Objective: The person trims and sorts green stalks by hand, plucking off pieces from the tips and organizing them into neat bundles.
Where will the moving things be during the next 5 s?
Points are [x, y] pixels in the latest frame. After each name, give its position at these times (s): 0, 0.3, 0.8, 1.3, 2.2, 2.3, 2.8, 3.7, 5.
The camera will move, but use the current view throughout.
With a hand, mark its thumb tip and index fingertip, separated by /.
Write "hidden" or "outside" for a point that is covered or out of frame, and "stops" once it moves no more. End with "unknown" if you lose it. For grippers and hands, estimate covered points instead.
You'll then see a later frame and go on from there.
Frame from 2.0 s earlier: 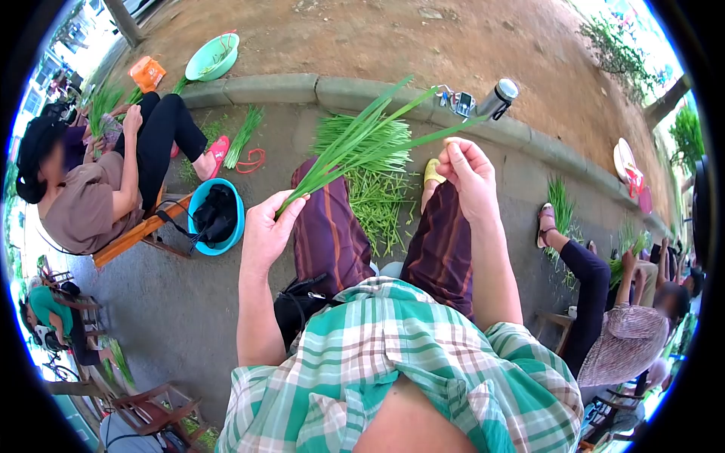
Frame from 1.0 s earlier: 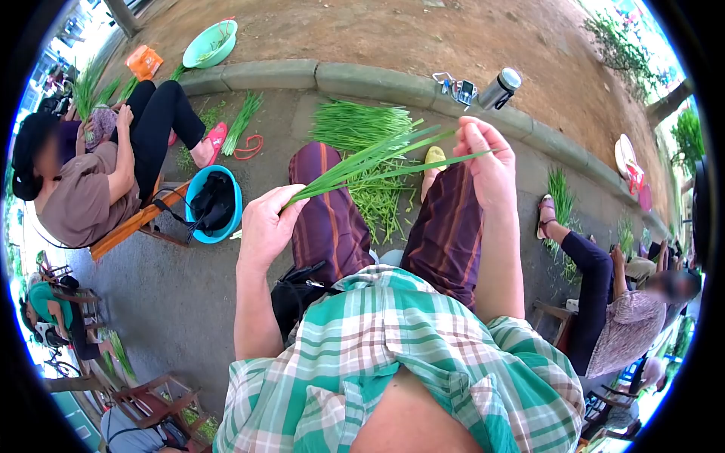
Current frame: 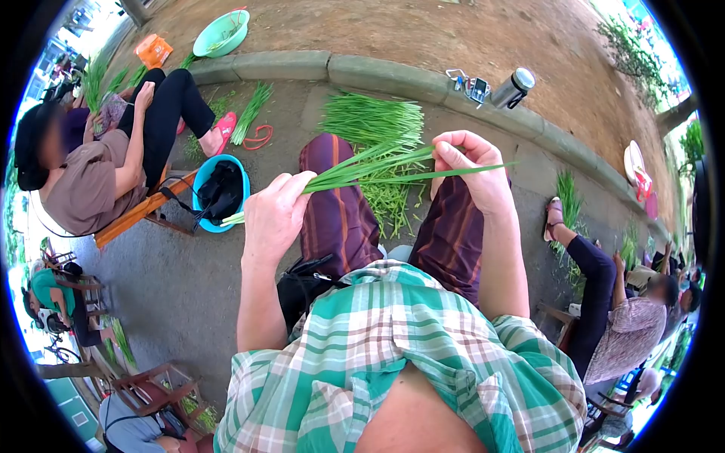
bunch of green stalks: [353, 171] [351, 168] [369, 167] [334, 138] [375, 155] [375, 157] [347, 143] [337, 143] [315, 126]
left hand: [309, 193]/[312, 177] [308, 190]/[310, 175] [328, 185]/[327, 175] [313, 184]/[325, 187] [322, 198]/[329, 198] [322, 199]/[329, 197] [302, 185]/[301, 177] [301, 184]/[303, 178] [327, 133]/[340, 118]
right hand: [442, 144]/[437, 141] [431, 160]/[431, 156] [458, 136]/[453, 134] [436, 158]/[425, 150] [462, 124]/[452, 115] [467, 126]/[455, 118] [447, 145]/[445, 140] [444, 142]/[441, 142] [367, 187]/[356, 180]

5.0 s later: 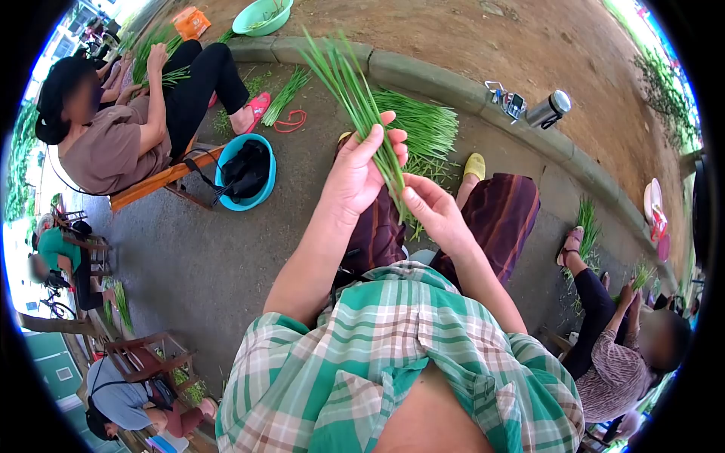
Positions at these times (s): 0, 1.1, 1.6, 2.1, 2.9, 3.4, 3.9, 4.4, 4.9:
bunch of green stalks: [365, 119] [433, 149] [443, 167] [499, 164] [481, 174] [432, 176] [468, 136] [530, 152] [544, 223]
left hand: [376, 128]/[390, 115] [433, 184]/[447, 173] [433, 203]/[452, 197] [444, 216]/[447, 213] [430, 190]/[431, 175] [414, 182]/[422, 163] [399, 125]/[389, 98] [446, 141]/[442, 122] [447, 137]/[446, 126]
right hand: [409, 188]/[396, 179] [452, 207]/[438, 202] [464, 210]/[444, 194] [464, 193]/[449, 181] [445, 200]/[436, 186] [429, 187]/[437, 159] [469, 145]/[454, 146] [543, 144]/[524, 135] [541, 230]/[539, 234]

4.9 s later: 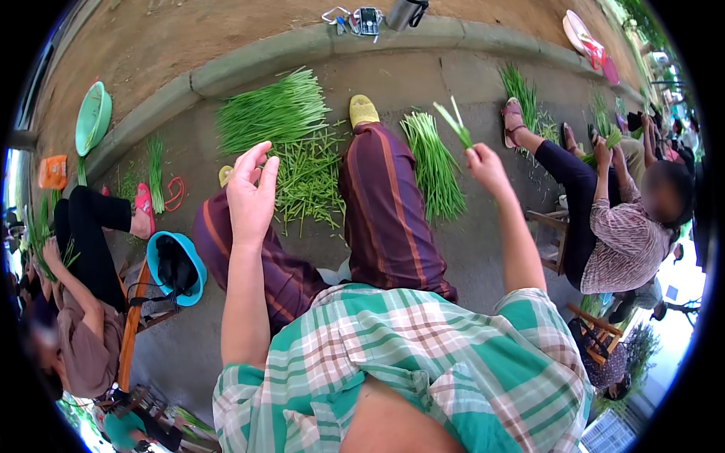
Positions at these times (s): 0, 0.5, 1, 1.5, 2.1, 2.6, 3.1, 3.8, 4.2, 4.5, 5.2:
bunch of green stalks: [467, 140] [434, 154] hidden hidden hidden hidden hidden hidden hidden hidden hidden
bunch of green stalks: hidden hidden hidden hidden hidden hidden [286, 133] [283, 136] [266, 135] [205, 122] [192, 144]
left hand: [275, 160]/[268, 145] [301, 146]/[295, 134] [314, 150]/[309, 131] [288, 162]/[283, 139] [283, 169]/[276, 146] [286, 171]/[279, 147] [285, 173]/[278, 149] [287, 172]/[281, 148] [273, 157]/[277, 142] [207, 155]/[213, 153] [209, 154]/[223, 145]
right hand: [467, 150]/[468, 154] [436, 156]/[443, 153] [406, 124]/[408, 125] [308, 104]/[309, 103] [319, 130]/[317, 123] [316, 132]/[315, 127] [315, 132]/[317, 128] [306, 138]/[308, 132] [282, 144]/[279, 149] [228, 135]/[223, 145] [304, 138]/[306, 136]

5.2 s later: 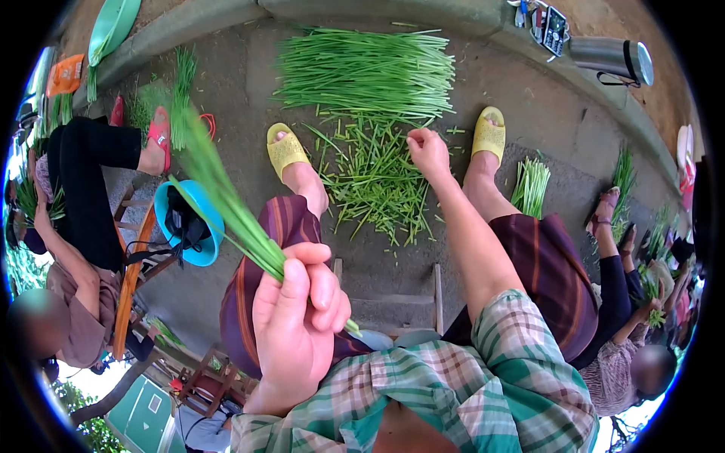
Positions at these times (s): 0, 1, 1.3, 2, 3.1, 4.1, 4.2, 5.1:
bunch of green stalks: [240, 221] [255, 221] [252, 222] [242, 225] [209, 239] [253, 220] [246, 226] [254, 270]
left hand: [287, 268]/[319, 250] [298, 275]/[332, 261] unknown
right hand: [409, 139]/[412, 135] [386, 155]/[380, 155] [379, 175]/[374, 177] [414, 123]/[418, 114] [333, 281]/[329, 279] [396, 194]/[398, 190] [394, 175]/[396, 175] [391, 310]/[387, 288]

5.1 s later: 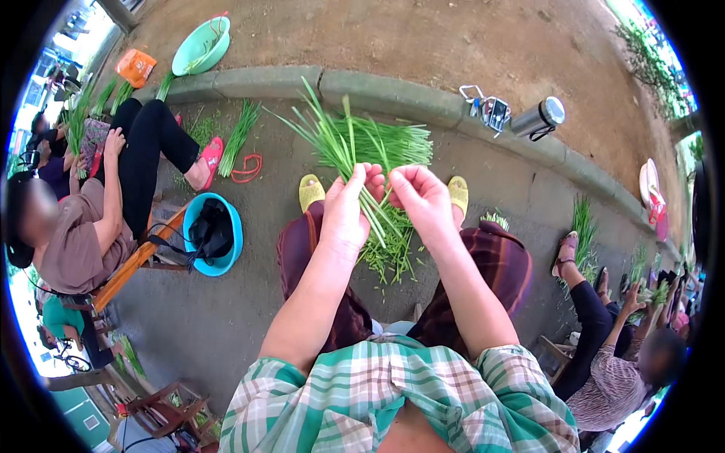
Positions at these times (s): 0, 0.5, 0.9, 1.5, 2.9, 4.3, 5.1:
bunch of green stalks: [342, 159] [380, 79] [416, 105] [418, 100] [400, 92] [349, 80] [352, 85]
left hand: [358, 165]/[365, 166] [394, 114]/[405, 112] [416, 133]/[427, 140] [409, 128]/[425, 139] [397, 120]/[400, 130] [354, 97]/[368, 108] [358, 101]/[371, 111]
right hand: [394, 175]/[392, 175] [430, 133]/[434, 132] [464, 78]/[454, 77] [479, 71]/[469, 67] [497, 72]/[492, 67] [471, 98]/[473, 94] [476, 97]/[478, 93]

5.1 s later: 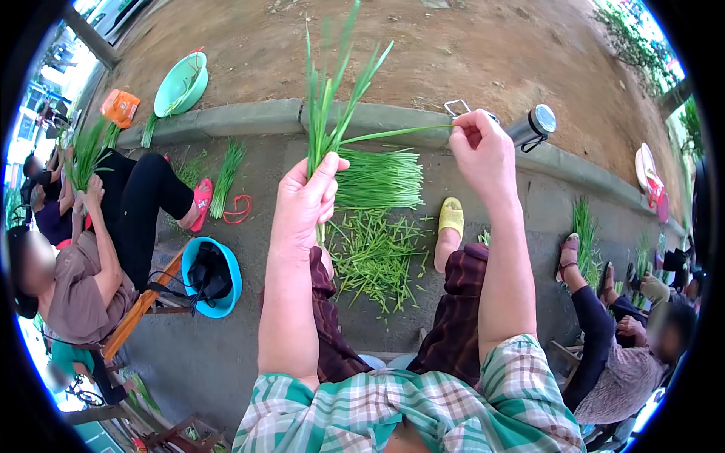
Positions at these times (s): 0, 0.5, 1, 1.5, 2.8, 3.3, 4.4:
bunch of green stalks: [323, 138] [346, 140] [379, 143] [382, 149] [355, 144] [369, 144] [393, 151]
left hand: [330, 157]/[345, 166] [350, 163]/[361, 172] [373, 179]/[370, 178] [375, 181]/[369, 180] [346, 159]/[371, 176] [368, 176]/[381, 177] [385, 190]/[388, 187]
right hand: [459, 132]/[461, 126] [484, 113]/[480, 109] [441, 125]/[430, 114] [425, 138]/[420, 129] [436, 124]/[429, 118] [447, 120]/[438, 112] [438, 124]/[437, 127]

